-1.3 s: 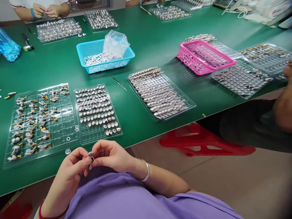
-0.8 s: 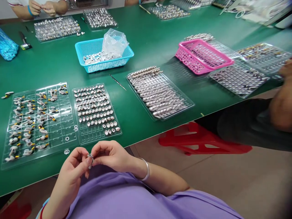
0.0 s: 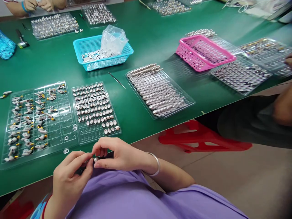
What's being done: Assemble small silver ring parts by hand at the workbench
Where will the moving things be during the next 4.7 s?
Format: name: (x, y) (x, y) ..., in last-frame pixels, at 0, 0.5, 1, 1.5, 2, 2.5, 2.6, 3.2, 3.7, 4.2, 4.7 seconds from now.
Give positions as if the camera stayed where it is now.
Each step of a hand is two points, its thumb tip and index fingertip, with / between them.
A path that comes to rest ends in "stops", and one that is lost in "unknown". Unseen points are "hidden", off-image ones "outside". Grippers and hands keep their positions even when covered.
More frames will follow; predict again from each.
left hand: (90, 161)/(94, 157) (89, 159)/(92, 155) (91, 160)/(92, 159) (91, 160)/(91, 158) (94, 163)/(98, 174) (95, 163)/(94, 180) (95, 163)/(94, 181) (93, 165)/(93, 182) (94, 165)/(92, 183) (94, 165)/(93, 182) (93, 167)/(95, 183)
right hand: (95, 169)/(95, 158) (97, 159)/(94, 157) (97, 163)/(90, 161) (98, 162)/(90, 161) (98, 163)/(92, 164) (97, 162)/(92, 164) (98, 162)/(93, 165) (99, 163)/(94, 167) (99, 162)/(94, 165) (99, 162)/(93, 167) (102, 162)/(94, 169)

